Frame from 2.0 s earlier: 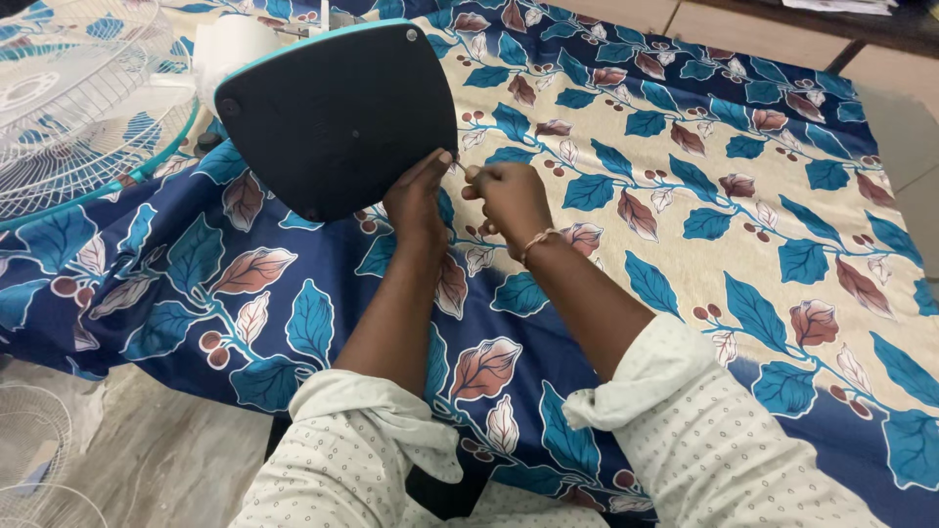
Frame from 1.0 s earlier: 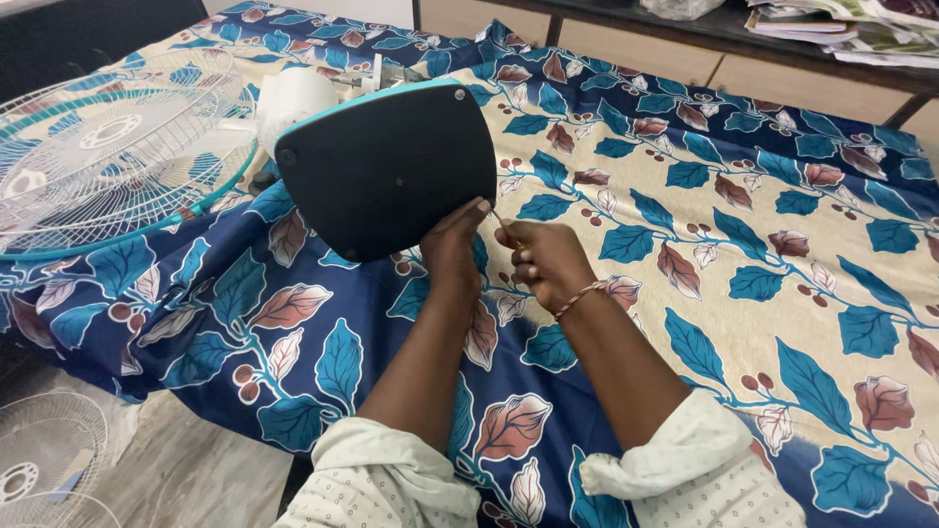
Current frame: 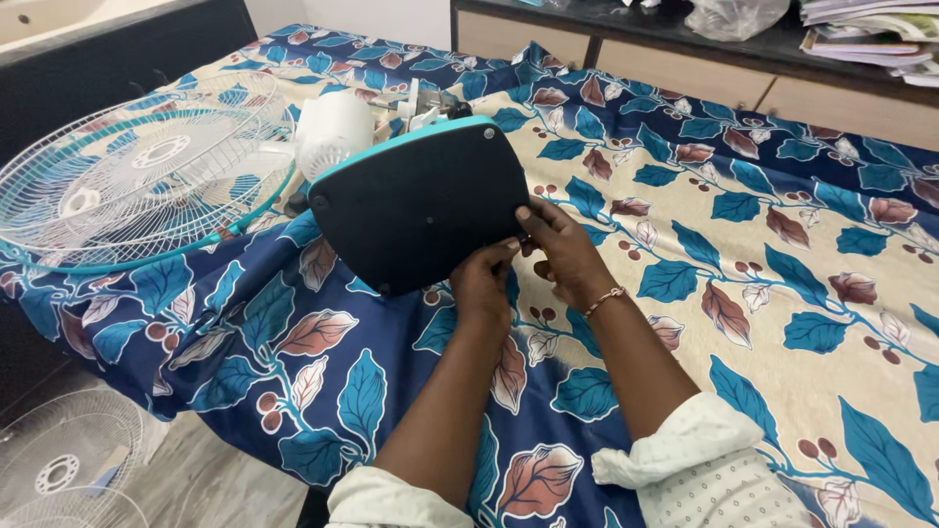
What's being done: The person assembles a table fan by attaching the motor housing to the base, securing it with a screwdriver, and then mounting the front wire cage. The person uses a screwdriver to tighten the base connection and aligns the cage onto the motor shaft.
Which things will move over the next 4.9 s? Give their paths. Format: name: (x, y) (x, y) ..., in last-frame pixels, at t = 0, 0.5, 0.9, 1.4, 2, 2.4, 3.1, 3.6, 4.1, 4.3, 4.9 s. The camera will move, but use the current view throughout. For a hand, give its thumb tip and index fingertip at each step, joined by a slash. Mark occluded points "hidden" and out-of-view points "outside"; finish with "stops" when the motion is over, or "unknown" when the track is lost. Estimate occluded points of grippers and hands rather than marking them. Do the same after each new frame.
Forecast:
teal fan stand with motor: (418, 201) (474, 191) (504, 190) (545, 178) (562, 152) (562, 152) (582, 149) (589, 154) stops
white motor housing cover: (335, 132) (335, 132) (335, 132) (335, 132) (335, 132) (335, 132) (335, 132) (335, 132) (335, 132) (335, 132) (354, 116)
yellow screwdriver: hidden hidden hidden hidden (495, 238) (472, 230) (458, 224) stops
left hand: (506, 247)/(508, 240) (542, 241)/(555, 257) (430, 223)/(414, 217) (525, 204)/(499, 198) (483, 233)/(488, 223) (454, 208)/(453, 206) (432, 194)/(429, 185) (431, 201)/(434, 197) (429, 207)/(433, 205) (429, 179)/(434, 180) (372, 163)/(329, 111)
right hand: (520, 212)/(514, 208) (565, 192)/(557, 211) (587, 193)/(575, 212) (621, 197)/(612, 201) (490, 245)/(481, 208) (464, 234)/(466, 200) (441, 138)/(434, 85) (430, 140)/(428, 82) (435, 157)/(431, 85) stops

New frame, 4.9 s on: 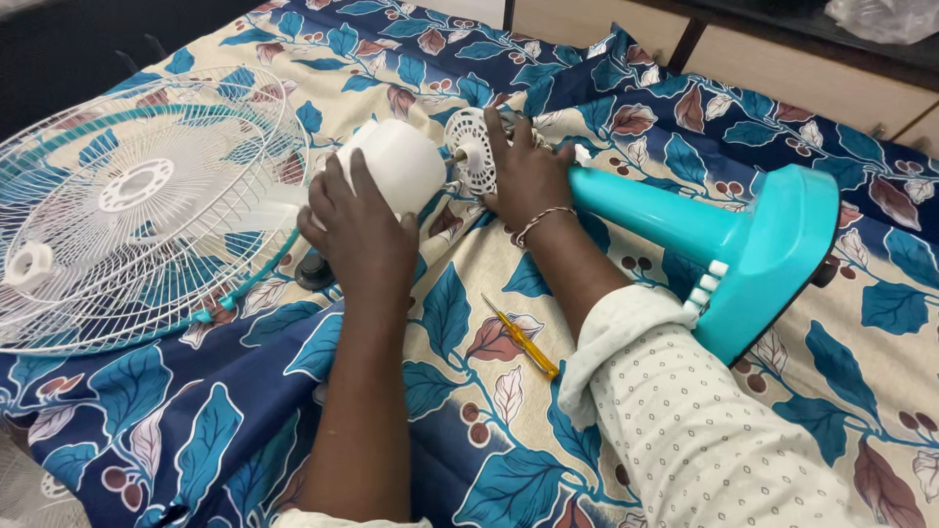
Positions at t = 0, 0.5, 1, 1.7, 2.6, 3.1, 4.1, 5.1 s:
teal fan stand with motor: (726, 242) (737, 230) (820, 205) (880, 209) (884, 203) (877, 200) (804, 219) (830, 225)
white motor housing cover: (390, 172) (398, 160) (468, 138) (495, 177) (488, 171) (498, 171) (501, 189) (518, 209)
left hand: (410, 220)/(354, 154) (418, 222)/(343, 147) (473, 207)/(406, 124) (517, 228)/(439, 170) (509, 220)/(434, 142) (514, 219)/(436, 137) (501, 238)/(445, 154) (526, 238)/(471, 148)
right hand: (487, 202)/(490, 107) (495, 197)/(494, 95) (543, 108)/(600, 12) (621, 91)/(629, 12) (644, 96)/(640, 12) (629, 109)/(627, 25) (744, 50)/(692, 2) (574, 168)/(581, 83)

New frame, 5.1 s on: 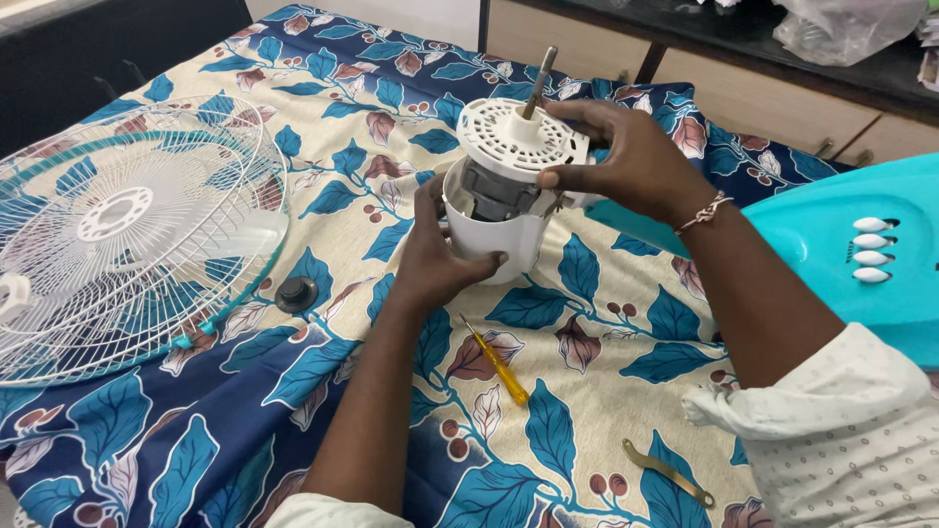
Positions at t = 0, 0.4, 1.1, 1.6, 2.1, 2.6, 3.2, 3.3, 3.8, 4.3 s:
teal fan stand with motor: (785, 249) (791, 253) (775, 261) (814, 286) (821, 322) (831, 324) (820, 323) (805, 316) (812, 283) (786, 279)
left hand: (502, 261)/(446, 174) (501, 258)/(448, 175) (519, 256)/(431, 161) (522, 261)/(430, 156) (529, 263)/(428, 168) (538, 257)/(447, 145) (532, 250)/(455, 155) (533, 247)/(451, 154) (535, 241)/(451, 153) (528, 233)/(452, 153)
right hand: (544, 194)/(551, 112) (548, 149)/(559, 115) (571, 246)/(575, 177) (583, 253)/(583, 201) (575, 269)/(580, 211) (590, 265)/(590, 177) (578, 265)/(615, 191) (586, 277)/(638, 187) (641, 289)/(616, 207) (632, 287)/(604, 205)

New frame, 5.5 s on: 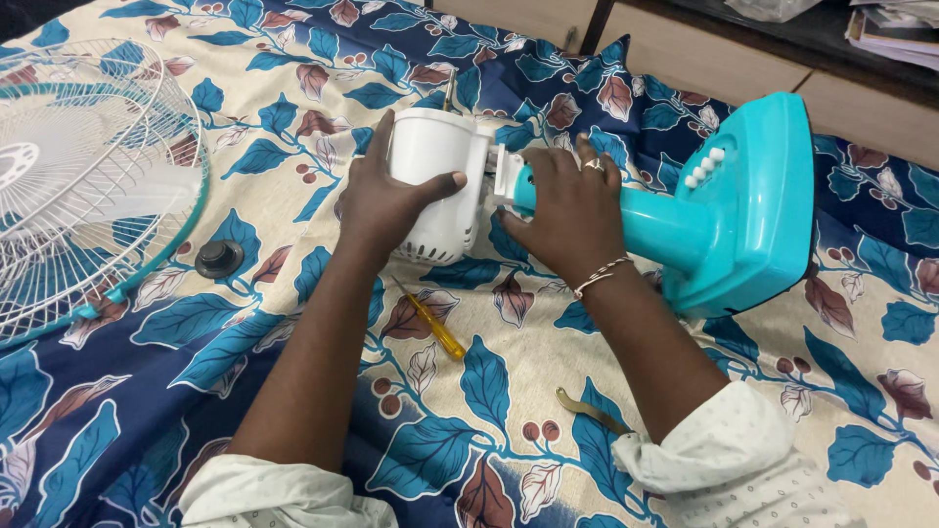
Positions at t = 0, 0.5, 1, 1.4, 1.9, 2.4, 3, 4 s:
teal fan stand with motor: (697, 235) (704, 245) (690, 248) (699, 239) (728, 212) (728, 226) stops
white motor housing cover: (436, 183) (437, 198) (433, 196) (444, 176) (469, 221) (465, 233) (464, 241) (469, 240)
left hand: (460, 187)/(385, 117) (447, 178)/(393, 134) (423, 180)/(403, 137) (455, 199)/(391, 115) (491, 219)/(418, 118) (490, 229)/(421, 127) (491, 243)/(415, 134) (498, 232)/(416, 134)
right hand: (501, 215)/(527, 150) (512, 229)/(520, 171) (501, 231)/(514, 171) (515, 211)/(527, 142) (560, 205)/(551, 151) (560, 199)/(555, 162) (506, 164)/(516, 161) (504, 157)/(530, 176)

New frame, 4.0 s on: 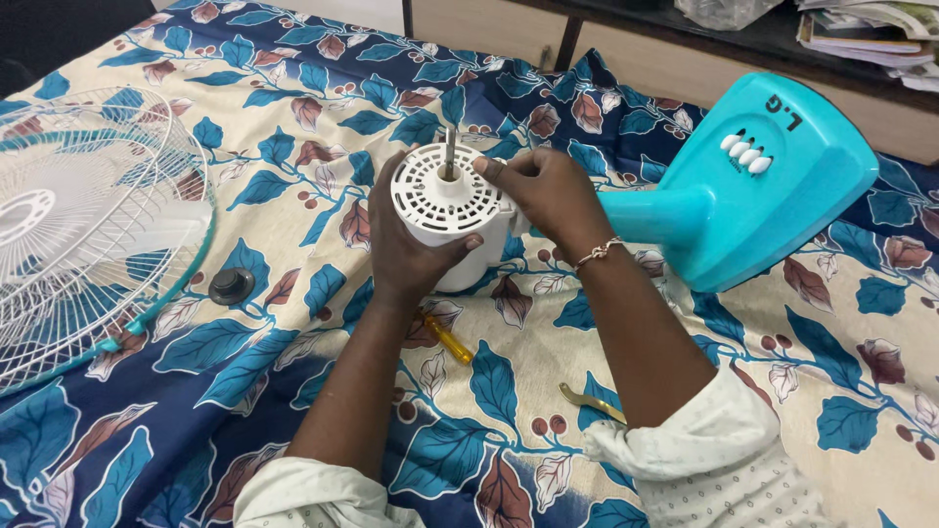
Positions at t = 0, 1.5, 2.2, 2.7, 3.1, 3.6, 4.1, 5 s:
left hand: (485, 240)/(401, 155) (486, 247)/(402, 159) (479, 250)/(404, 159) (453, 225)/(405, 152) (409, 214)/(404, 149) (410, 217)/(410, 152) (391, 187)/(417, 165) (422, 162)/(431, 160)
right hand: (484, 170)/(511, 186) (494, 184)/(501, 187) (496, 179)/(503, 180) (489, 171)/(482, 166) (482, 213)/(479, 167) (483, 203)/(485, 176) (481, 187)/(483, 167) (478, 148)/(485, 164)

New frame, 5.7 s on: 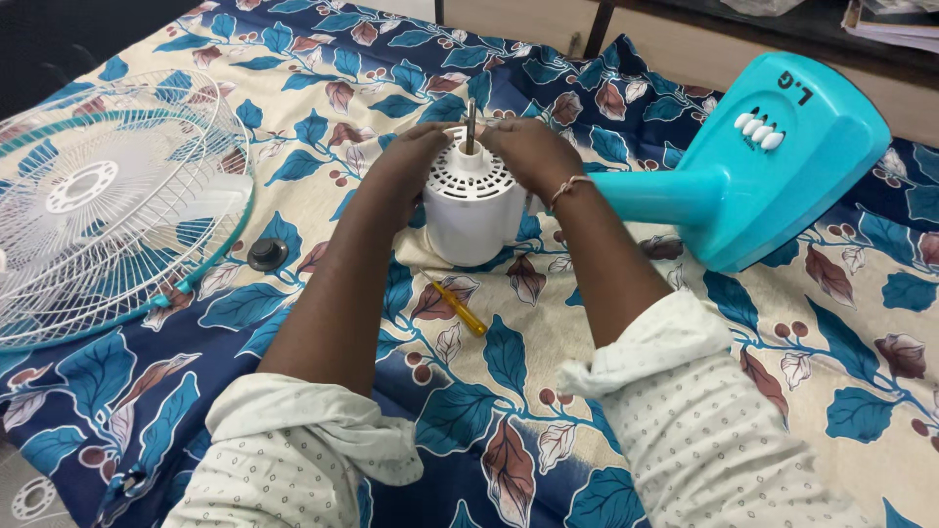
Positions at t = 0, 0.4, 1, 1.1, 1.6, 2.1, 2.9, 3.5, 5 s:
yellow screwdriver: (459, 307) (459, 307) (459, 307) (459, 307) (459, 307) (459, 307) (461, 323) (438, 283) (439, 328)
left hand: (448, 139)/(462, 132) (447, 131)/(442, 127) (446, 175)/(432, 130) (448, 175)/(429, 134) (468, 189)/(439, 144) (473, 228)/(425, 178) (445, 318)/(447, 299) (416, 299)/(413, 284) (386, 205)/(395, 191)
right hand: (484, 135)/(493, 146) (477, 131)/(492, 150) (480, 129)/(490, 144) (482, 133)/(487, 145) (483, 129)/(495, 140) (515, 121)/(509, 133) (575, 251)/(582, 235) (562, 258)/(561, 246) (602, 170)/(649, 186)

